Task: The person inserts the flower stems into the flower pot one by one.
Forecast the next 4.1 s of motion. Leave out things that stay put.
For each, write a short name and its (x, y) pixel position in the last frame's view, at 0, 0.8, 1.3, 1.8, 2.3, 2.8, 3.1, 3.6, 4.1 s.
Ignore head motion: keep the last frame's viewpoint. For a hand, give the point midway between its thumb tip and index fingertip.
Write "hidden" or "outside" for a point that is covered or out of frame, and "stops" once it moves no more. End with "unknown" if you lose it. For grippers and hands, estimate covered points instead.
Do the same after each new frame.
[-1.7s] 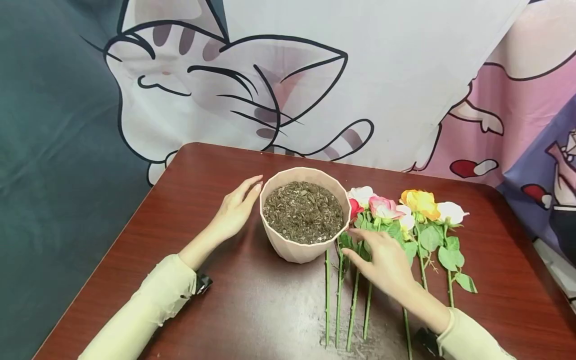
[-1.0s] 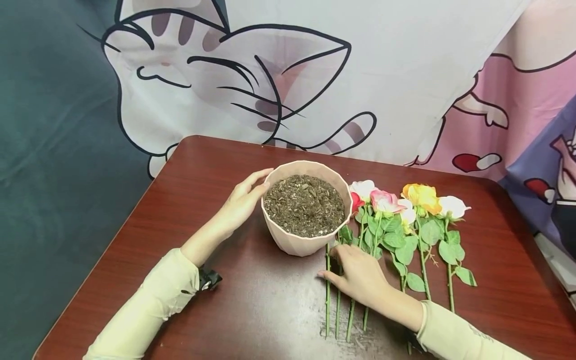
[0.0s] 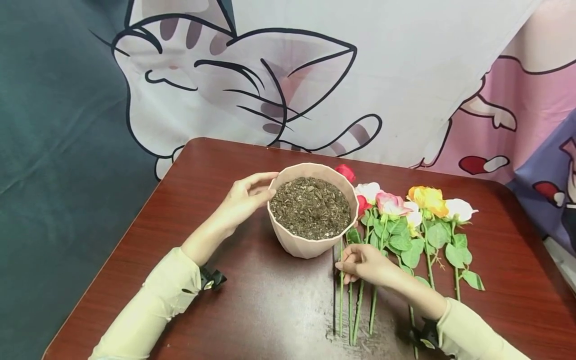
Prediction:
red rose: (342, 250) (404, 175) (423, 111) (378, 89) (348, 100) (328, 109) (321, 111) (294, 116) (294, 113)
right hand: (339, 267) (385, 223) (390, 164) (344, 137) (322, 146) (308, 159) (304, 162) (291, 168) (292, 164)

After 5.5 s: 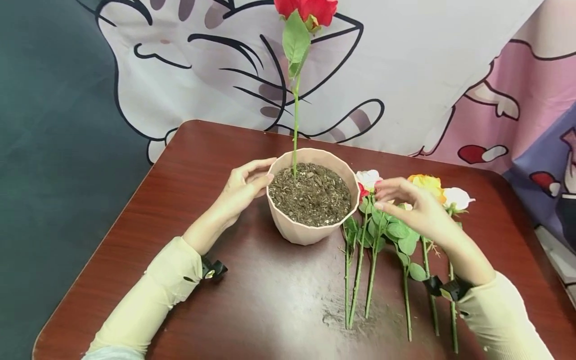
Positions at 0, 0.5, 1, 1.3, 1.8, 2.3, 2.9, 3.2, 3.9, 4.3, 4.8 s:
red rose: (347, 250) (347, 250) (347, 250) (345, 250) (353, 247) (393, 208) (446, 138) (416, 112) (355, 113) (337, 118) (323, 119)
right hand: (377, 197) (359, 259) (347, 270) (345, 270) (353, 265) (386, 234) (431, 143) (397, 120) (337, 139) (323, 147) (316, 154)

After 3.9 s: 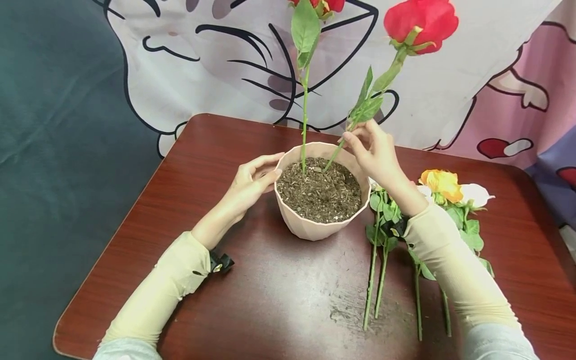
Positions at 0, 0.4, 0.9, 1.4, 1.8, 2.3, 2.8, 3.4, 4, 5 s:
red rose: (367, 105) (348, 111) (334, 112) (340, 114) (344, 114) stops
white rose: (375, 245) (375, 245) (375, 245) (375, 245) (375, 245) (375, 245) (375, 245) (375, 245) (377, 246) (399, 239)
right hand: (348, 133) (333, 141) (326, 149) (333, 146) (336, 140) (382, 147) (403, 201) (378, 256) (371, 269) (391, 260)

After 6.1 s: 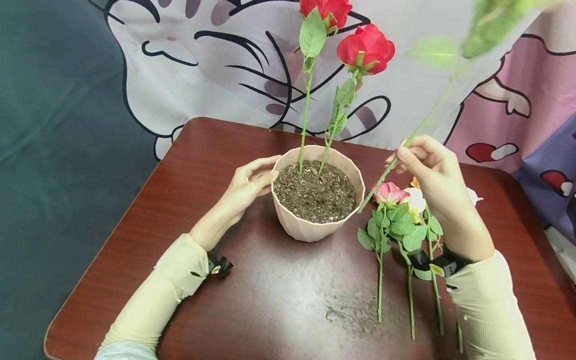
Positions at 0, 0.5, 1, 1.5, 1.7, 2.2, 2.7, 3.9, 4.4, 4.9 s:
white rose: (434, 110) (411, 91) (392, 95) (382, 101) (379, 101) (363, 101) (384, 103) (408, 118) stops
right hand: (401, 154) (372, 135) (360, 142) (352, 149) (350, 152) (345, 153) (347, 155) (402, 190) (422, 228) (388, 275)

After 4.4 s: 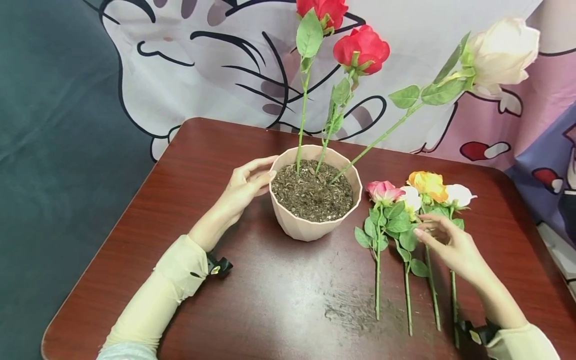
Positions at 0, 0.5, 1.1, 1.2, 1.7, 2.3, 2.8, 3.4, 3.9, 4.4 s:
pink rose: (378, 240) (378, 240) (382, 240) (387, 236) (413, 215) (468, 155) (388, 119) (339, 119) (330, 128) (332, 125)
right hand: (418, 226) (386, 273) (380, 275) (383, 273) (402, 257) (411, 206) (346, 165) (321, 164) (314, 176) (314, 172)

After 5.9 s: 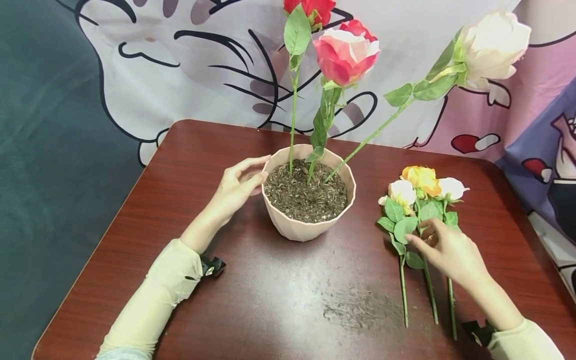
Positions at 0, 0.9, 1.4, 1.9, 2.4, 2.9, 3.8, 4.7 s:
pale peach rose: (400, 246) (402, 249) (410, 247) (437, 209) (494, 189) (422, 144) (367, 148) (371, 153)
right hand: (413, 236) (406, 266) (414, 263) (434, 230) (469, 189) (386, 153) (342, 170) (345, 177)

